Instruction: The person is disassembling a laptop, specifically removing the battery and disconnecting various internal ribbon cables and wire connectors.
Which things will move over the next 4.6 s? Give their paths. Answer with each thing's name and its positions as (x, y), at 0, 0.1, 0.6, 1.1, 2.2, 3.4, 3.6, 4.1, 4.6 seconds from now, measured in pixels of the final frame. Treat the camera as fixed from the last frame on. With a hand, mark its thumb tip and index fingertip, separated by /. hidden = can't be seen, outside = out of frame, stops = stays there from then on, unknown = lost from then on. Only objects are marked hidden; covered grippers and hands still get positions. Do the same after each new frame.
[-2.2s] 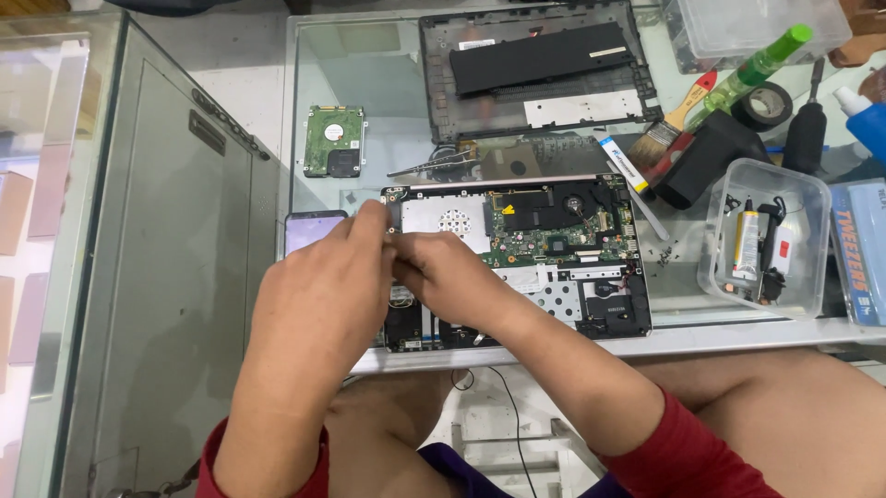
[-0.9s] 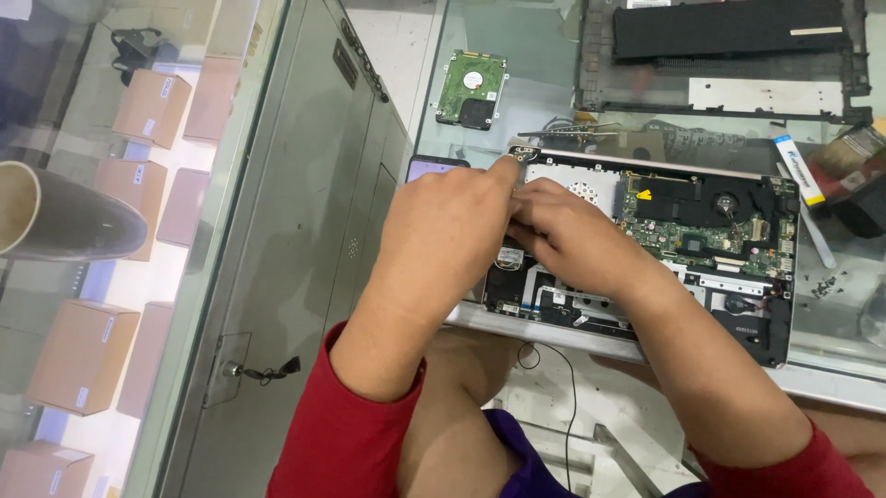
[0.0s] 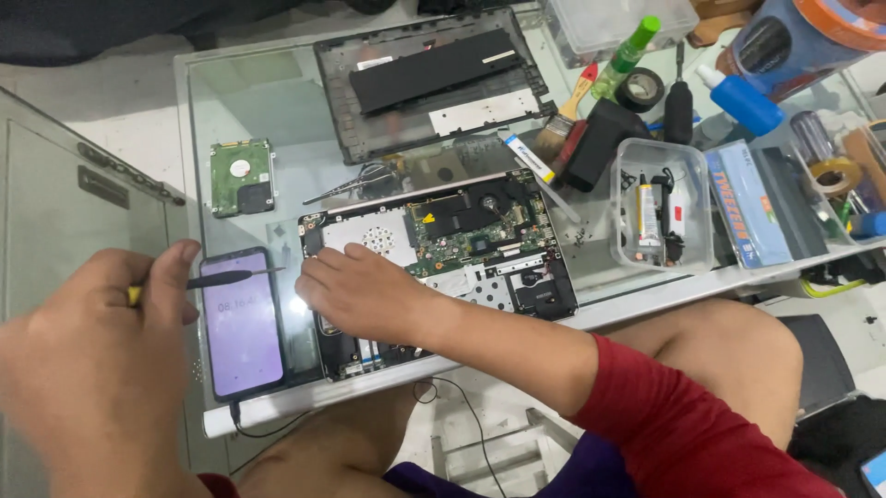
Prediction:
black screwdriver with yellow cap: (205, 282) (207, 282) (227, 281) (242, 278) (212, 217) (283, 290) (404, 306) (429, 318) (427, 320)
left hand: (181, 246)/(161, 297) (180, 249)/(164, 289) (211, 246)/(182, 293) (231, 242)/(203, 289) (223, 214)/(215, 216) (281, 293)/(272, 283) (411, 352)/(418, 325) (461, 366)/(445, 324) (455, 366)/(439, 324)
right hand: (331, 289)/(320, 293) (337, 283)/(326, 292) (525, 231)/(524, 229) (581, 222)/(579, 225) (399, 283)/(401, 262) (468, 258)/(458, 229) (470, 287)/(453, 255) (465, 286)/(445, 266) (464, 288)/(442, 267)

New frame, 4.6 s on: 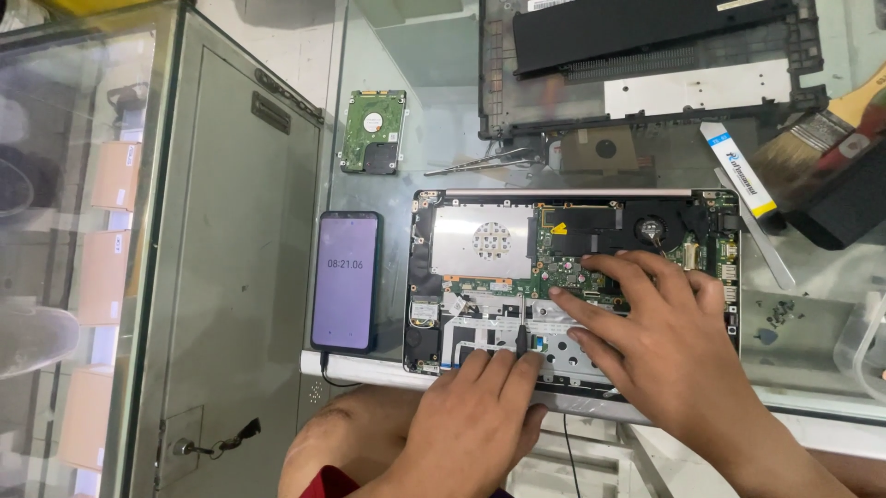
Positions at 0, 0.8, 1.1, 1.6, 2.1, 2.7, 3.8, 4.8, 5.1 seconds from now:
black screwdriver with yellow cap: (522, 346) (524, 343) (520, 346) (294, 327) (283, 336) (296, 336) (413, 312) (424, 319) hidden
left hand: (538, 410)/(534, 357) (547, 403)/(538, 358) (543, 418)/(532, 367) (277, 341)/(313, 328) (281, 338)/(311, 327) (287, 338)/(335, 317) (415, 341)/(406, 311) (446, 343)/(385, 313) (411, 327)/(403, 328)
right hand: (577, 332)/(557, 298) (578, 331)/(557, 298) (577, 331)/(558, 298) (515, 300)/(516, 277) (516, 302)/(525, 279) (512, 304)/(517, 279) (440, 329)/(432, 314) (467, 326)/(442, 328) (430, 341)/(409, 319)

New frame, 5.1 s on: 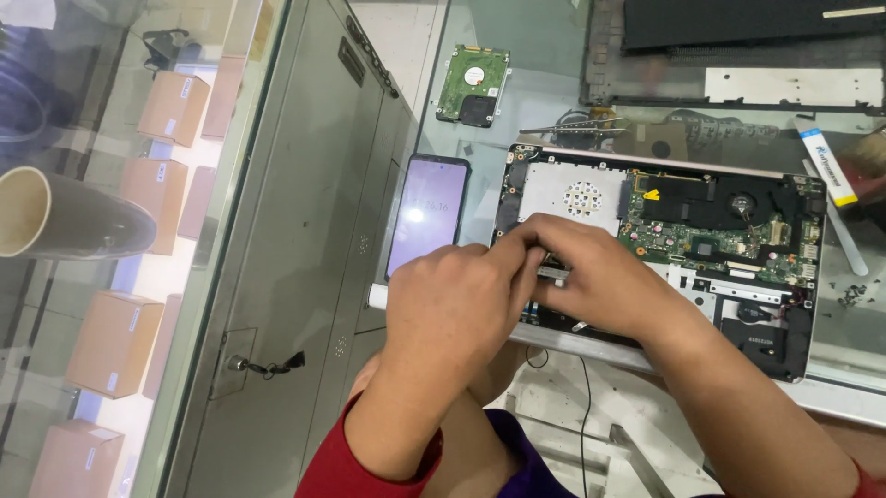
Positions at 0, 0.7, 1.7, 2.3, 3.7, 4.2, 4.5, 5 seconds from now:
left hand: (527, 255)/(512, 258) (506, 256)/(504, 255) (549, 254)/(504, 246) (519, 251)/(513, 244) (537, 250)/(495, 246) (532, 237)/(488, 239) (441, 199)/(445, 213) (540, 283)/(487, 256)
right hand: (527, 279)/(511, 254) (533, 259)/(526, 269) (535, 264)/(519, 256) (541, 264)/(536, 271) (552, 267)/(520, 245) (528, 268)/(530, 255) (521, 265)/(520, 256) (554, 246)/(533, 238)

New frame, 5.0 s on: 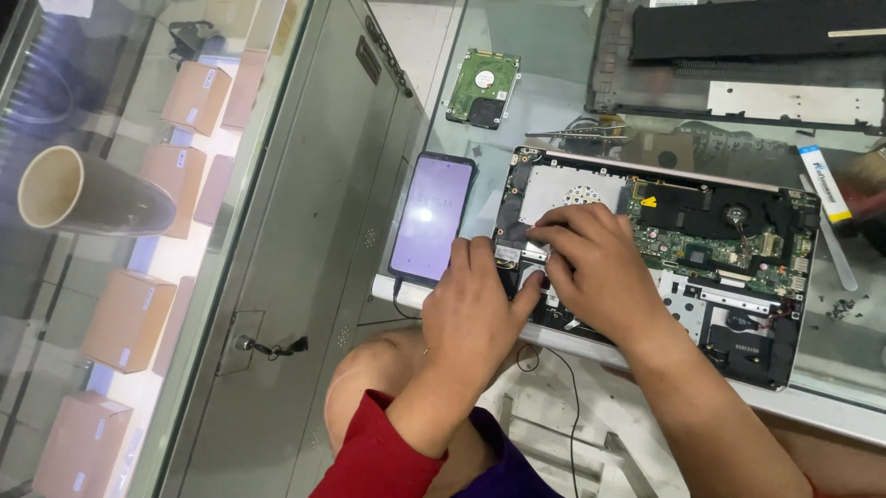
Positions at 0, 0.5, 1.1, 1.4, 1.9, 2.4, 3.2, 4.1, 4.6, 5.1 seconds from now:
black screwdriver with yellow cap: hidden hidden hidden hidden hidden hidden hidden hidden (390, 258) (435, 275)
L-shaped green and black daughterboard: (529, 235) (533, 235) (533, 230) (535, 230) (537, 228) (536, 229) (541, 232) (710, 82) (707, 85) (697, 87)
left hand: (537, 282)/(487, 254) (522, 272)/(491, 261) (529, 275)/(488, 262) (521, 281)/(468, 256) (489, 291)/(453, 269) (488, 289)/(457, 270) (491, 292)/(463, 271) (518, 295)/(488, 279) (405, 249)/(424, 249) (460, 269)/(458, 260)
right hand: (552, 248)/(533, 239) (557, 257)/(529, 251) (547, 253)/(538, 225) (544, 245)/(537, 222) (540, 243)/(537, 216) (540, 242)/(536, 224) (548, 242)/(543, 225) (713, 91)/(705, 78) (718, 101)/(709, 76) (533, 268)/(498, 253)

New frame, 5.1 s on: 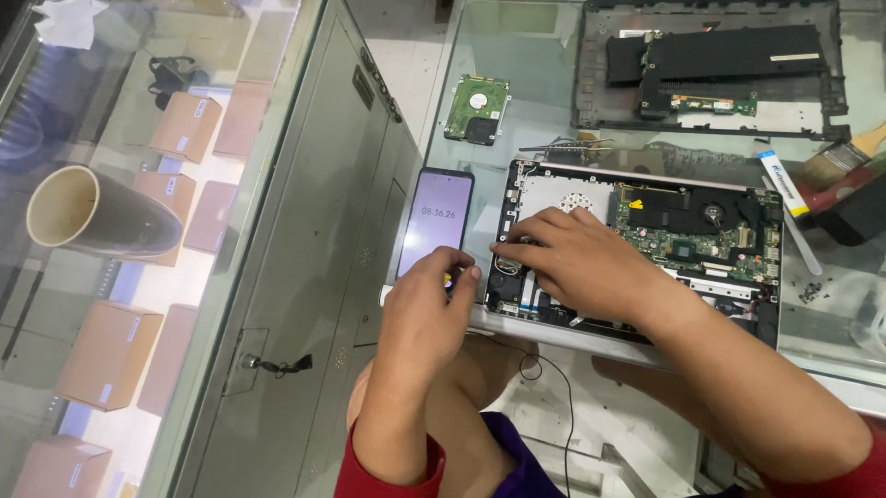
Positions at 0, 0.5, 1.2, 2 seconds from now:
small Wi-Fi card with white label and wires: (507, 264) (515, 256) (529, 265) (518, 255)
right hand: (538, 269)/(504, 257) (533, 265)/(516, 252) (532, 284)/(530, 255) (573, 268)/(568, 237)

